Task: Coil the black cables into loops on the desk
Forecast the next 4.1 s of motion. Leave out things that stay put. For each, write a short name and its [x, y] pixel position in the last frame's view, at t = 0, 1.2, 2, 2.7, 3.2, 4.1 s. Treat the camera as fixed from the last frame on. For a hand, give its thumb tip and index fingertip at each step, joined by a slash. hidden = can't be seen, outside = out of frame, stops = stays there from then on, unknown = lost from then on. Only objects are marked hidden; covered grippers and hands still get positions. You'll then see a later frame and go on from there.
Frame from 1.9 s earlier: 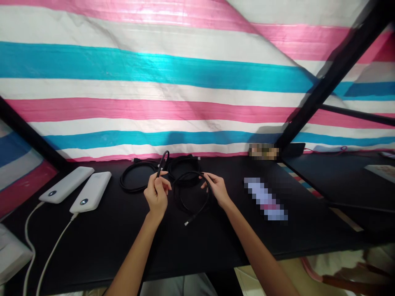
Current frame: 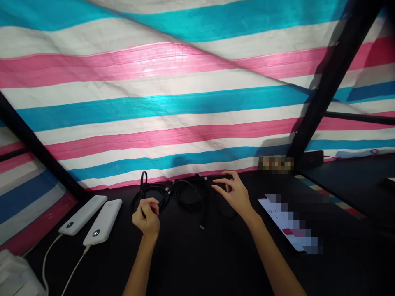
black HDMI cable: [188, 196] [179, 193] [186, 200] [185, 205] [186, 206] [186, 211]
left hand: [143, 200]/[157, 202] [124, 202]/[141, 201] [112, 202]/[131, 202] [131, 197]/[147, 197] [127, 200]/[143, 199] [159, 195]/[147, 184]
right hand: [215, 185]/[215, 183] [227, 181]/[232, 188] [258, 169]/[248, 181] [223, 182]/[221, 182] [231, 177]/[229, 180] [219, 184]/[220, 186]

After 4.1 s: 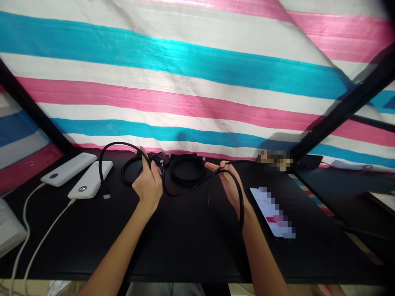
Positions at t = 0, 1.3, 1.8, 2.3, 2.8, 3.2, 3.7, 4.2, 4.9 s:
black HDMI cable: [182, 185] [200, 185] [204, 187] [210, 189] [176, 170] [177, 171] [182, 178] [182, 186] [128, 166]
left hand: [155, 164]/[143, 150] [193, 189]/[180, 155] [200, 206]/[194, 180] [208, 210]/[202, 200] [161, 169]/[163, 164] [162, 169]/[162, 162] [162, 170]/[163, 162] [154, 163]/[160, 158] [146, 140]/[147, 133]
right hand: [224, 165]/[222, 168] [226, 164]/[222, 163] [225, 165]/[222, 165] [226, 168]/[222, 167] [215, 168]/[211, 167] [217, 166]/[211, 165] [217, 173]/[214, 175] [221, 172]/[218, 176] [178, 153]/[180, 154]

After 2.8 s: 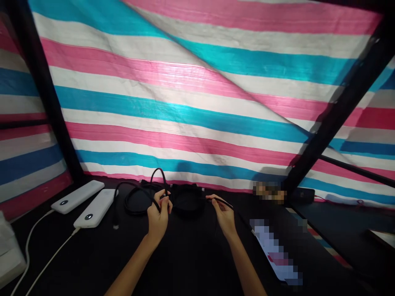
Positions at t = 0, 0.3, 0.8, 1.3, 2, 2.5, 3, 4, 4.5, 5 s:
black HDMI cable: [179, 199] [179, 200] [183, 207] [183, 215] [145, 193] [187, 183] [200, 174] [199, 172] [182, 169] [184, 171]
left hand: [167, 197]/[168, 193] [168, 197]/[168, 191] [168, 198]/[168, 191] [161, 192]/[166, 187] [159, 173]/[159, 167] [161, 167]/[159, 165] [146, 154]/[148, 151] [189, 174]/[192, 170] [173, 165]/[178, 155] [183, 164]/[190, 164]
right hand: [213, 199]/[209, 197] [214, 196]/[209, 195] [215, 203]/[212, 205] [217, 202]/[215, 206] [184, 184]/[185, 185] [237, 167]/[229, 169] [249, 160]/[238, 163] [216, 159]/[209, 165] [171, 211]/[190, 235] [192, 182]/[190, 157]

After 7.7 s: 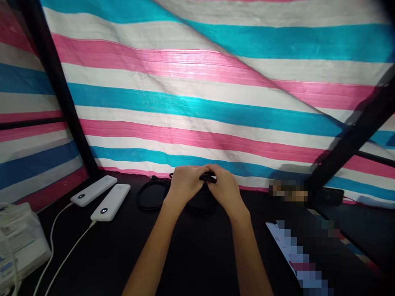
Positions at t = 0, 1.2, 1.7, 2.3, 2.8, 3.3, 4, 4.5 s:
black HDMI cable: [199, 181] [201, 172] [197, 179] [195, 172] [197, 169] [198, 168] [196, 171] [207, 175]
left hand: [202, 177]/[210, 173] [194, 161]/[198, 165] [206, 170]/[203, 169] [194, 157]/[193, 162] [192, 155]/[191, 162] [190, 154]/[189, 161] [189, 154]/[187, 166] [190, 159]/[189, 176]
right hand: [211, 181]/[200, 172] [217, 166]/[221, 162] [211, 170]/[211, 164] [209, 167]/[206, 169] [211, 163]/[206, 170] [211, 162]/[205, 172] [212, 164]/[205, 160] [223, 170]/[219, 150]

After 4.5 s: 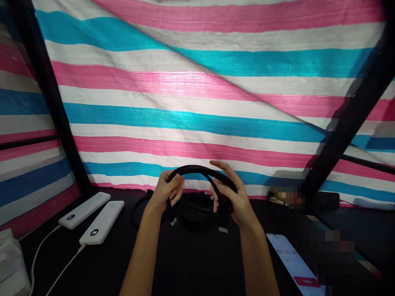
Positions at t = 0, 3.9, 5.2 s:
black HDMI cable: [199, 187] [197, 211] [197, 211]
black HDMI cable: [146, 210] [151, 190] [184, 179]
left hand: [181, 173]/[182, 189] [151, 176]/[150, 176] [198, 168]/[203, 165]
right hand: [214, 182]/[210, 161] [212, 180]/[207, 179] [191, 192]/[187, 192]

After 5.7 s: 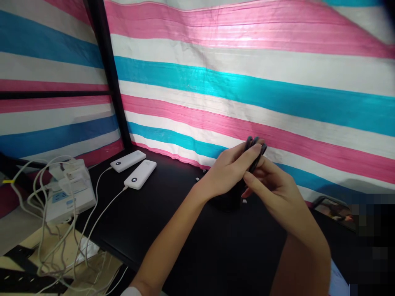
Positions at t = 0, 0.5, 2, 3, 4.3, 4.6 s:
black HDMI cable: [253, 160] [239, 159] [236, 180] [243, 157] [240, 170] [244, 173]
left hand: [262, 145]/[273, 148] [236, 137]/[243, 149] [226, 155]/[211, 170] [213, 135]/[202, 128] [248, 166]/[247, 133] [254, 174]/[253, 145]
right hand: [242, 172]/[238, 167] [242, 164]/[245, 157] [263, 166]/[252, 163] [320, 156]/[309, 158] [267, 158]/[259, 156] [274, 158]/[268, 156]

